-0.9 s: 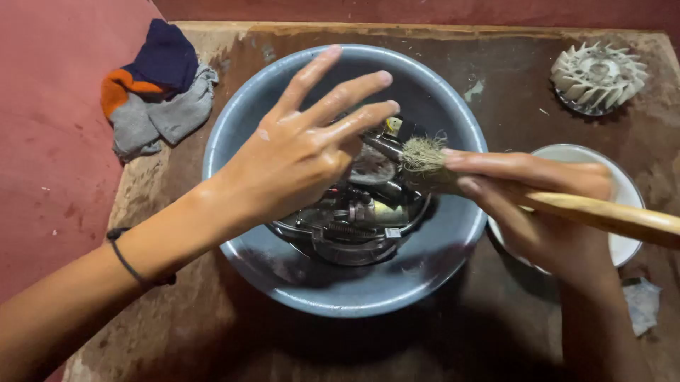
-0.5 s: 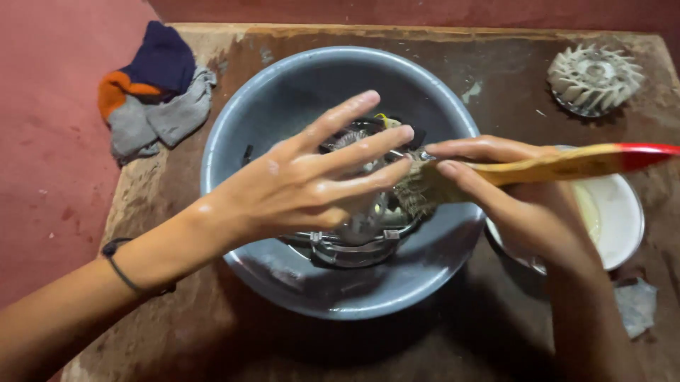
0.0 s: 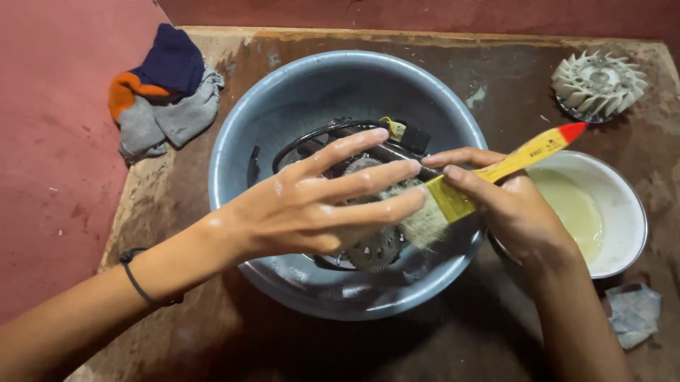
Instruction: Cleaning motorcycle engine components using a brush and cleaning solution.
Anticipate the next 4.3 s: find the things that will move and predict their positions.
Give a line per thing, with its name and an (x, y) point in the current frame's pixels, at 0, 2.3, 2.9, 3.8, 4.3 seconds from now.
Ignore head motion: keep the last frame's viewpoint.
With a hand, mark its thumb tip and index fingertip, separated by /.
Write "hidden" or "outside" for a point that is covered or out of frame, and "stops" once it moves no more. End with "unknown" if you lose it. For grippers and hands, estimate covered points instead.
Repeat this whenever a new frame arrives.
yellow paintbrush with red tip: (489, 176) (499, 141) (490, 149) (502, 169) (385, 298)
metal gear with round holes: (372, 215) (473, 83) (441, 104) (349, 167) (349, 174)
right hand: (453, 172)/(434, 164) (533, 104)/(485, 112) (509, 105)/(448, 102) (463, 147)/(469, 136) (370, 240)/(363, 219)

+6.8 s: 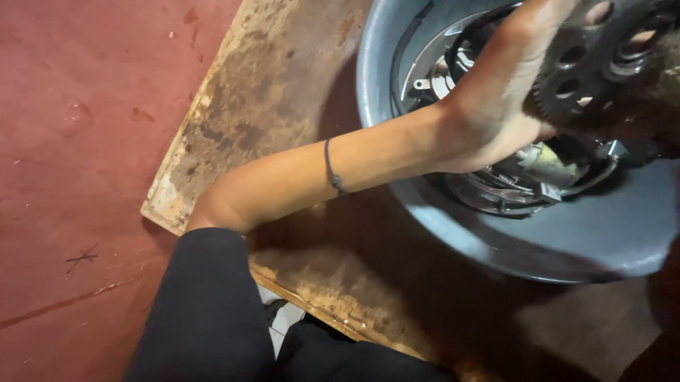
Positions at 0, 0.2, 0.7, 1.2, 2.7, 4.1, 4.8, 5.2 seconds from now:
yellow paintbrush with red tip: hidden (619, 261) (669, 214) (661, 237) outside outside outside outside
metal gear with round holes: (627, 51) (666, 51) (679, 49) outside outside outside outside outside
right hand: (631, 233)/(637, 224) (576, 237)/(579, 228) (654, 242)/(665, 233) outside (627, 179)/(655, 126) outside (670, 190)/outside (665, 193)/(666, 164)

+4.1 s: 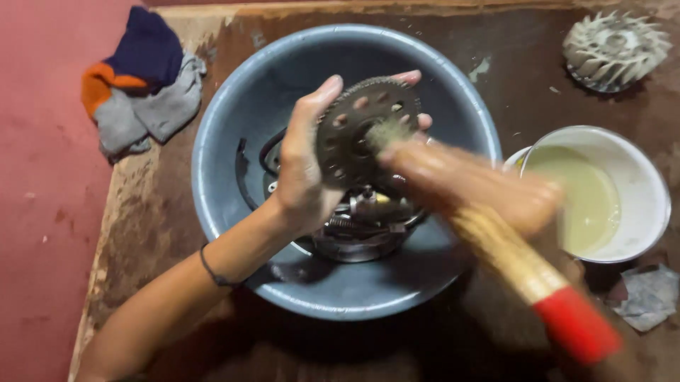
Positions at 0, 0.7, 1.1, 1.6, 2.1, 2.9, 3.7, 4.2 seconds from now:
yellow paintbrush with red tip: (478, 225) (482, 232) (492, 210) (408, 266) (473, 229) (459, 198) (395, 278) (490, 208)
metal gear with round holes: (369, 135) (372, 137) (366, 131) (361, 124) (350, 124) (360, 127) (367, 146) (370, 142)
left hand: (326, 76)/(413, 77) (334, 81)/(420, 77) (326, 76)/(410, 71) (322, 75)/(400, 60) (309, 73)/(389, 54) (319, 76)/(389, 56) (335, 90)/(404, 92) (327, 73)/(420, 88)
right hand: (369, 214)/(348, 188) (369, 219)/(343, 197) (388, 213)/(373, 198) (374, 195)/(342, 170) (402, 193)/(392, 180) (416, 139)/(412, 103) (376, 216)/(344, 197) (372, 230)/(340, 209)

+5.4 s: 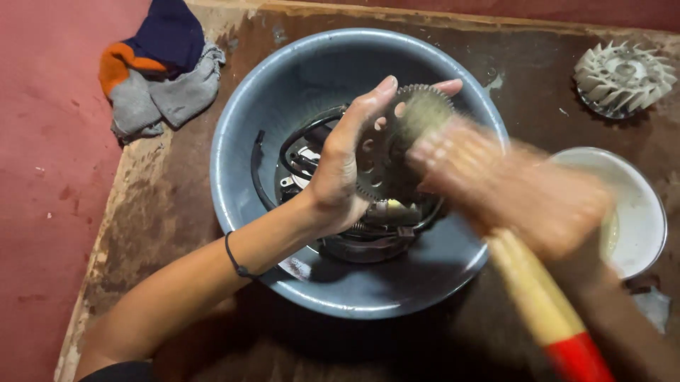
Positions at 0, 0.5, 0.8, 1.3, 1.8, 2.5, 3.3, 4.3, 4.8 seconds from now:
yellow paintbrush with red tip: (503, 244) (538, 225) (599, 209) (663, 193) (618, 192) outside outside (473, 237) (483, 242)
metal gear with round holes: (404, 144) (411, 142) (383, 122) (387, 129) (387, 131) (384, 132) (393, 133) (404, 137) (407, 144)
left hand: (378, 80)/(451, 87) (383, 66)/(469, 94) (348, 43)/(427, 68) (359, 51)/(434, 73) (357, 52)/(428, 75) (354, 51)/(428, 74) (362, 56)/(435, 79) (363, 55)/(449, 89) (370, 71)/(445, 95)
right hand: (445, 172)/(427, 142) (453, 211)/(442, 172) unknown

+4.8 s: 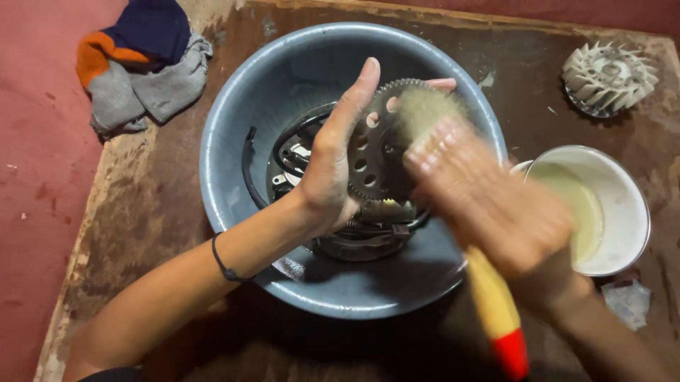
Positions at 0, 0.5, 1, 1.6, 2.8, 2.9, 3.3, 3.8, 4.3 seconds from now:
yellow paintbrush with red tip: (473, 239) (415, 299) (457, 243) (419, 279) (427, 277) (456, 253) (448, 249) (445, 255) (426, 285)
metal gear with round holes: (397, 141) (385, 131) (389, 131) (378, 127) (377, 120) (383, 121) (374, 111) (374, 112) (379, 118)
left hand: (359, 66)/(434, 91) (360, 65)/(435, 77) (364, 62)/(436, 62) (363, 65)/(434, 69) (363, 54)/(422, 59) (365, 54)/(422, 55) (343, 49)/(405, 38) (330, 51)/(407, 41) (333, 59)/(414, 46)
right hand: (432, 189)/(420, 155) (390, 254)/(367, 227) (424, 193)/(417, 160) (378, 228)/(369, 199) (408, 238)/(370, 210) (425, 213)/(404, 180) (405, 208)/(402, 176) (406, 210)/(398, 180) (379, 240)/(368, 210)

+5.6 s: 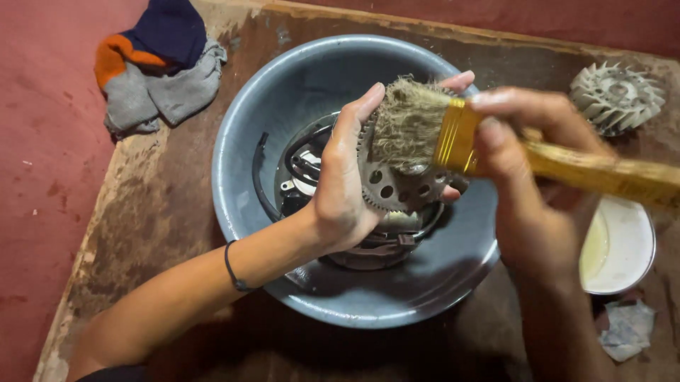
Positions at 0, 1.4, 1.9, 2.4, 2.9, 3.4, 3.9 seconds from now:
yellow paintbrush with red tip: (531, 157) (521, 171) (513, 181) (503, 186) (513, 167) (498, 205) (535, 147)
left hand: (373, 86)/(460, 81) (377, 96)/(452, 112) (384, 98)/(468, 113) (379, 101)/(458, 117) (381, 104)/(461, 113) (374, 96)/(459, 107) (378, 97)/(454, 111)
right hand: (493, 130)/(487, 112) (468, 156)/(460, 141) (443, 187)/(425, 165) (452, 179)/(441, 159) (462, 163)/(451, 141) (433, 195)/(422, 174) (486, 121)/(481, 95)

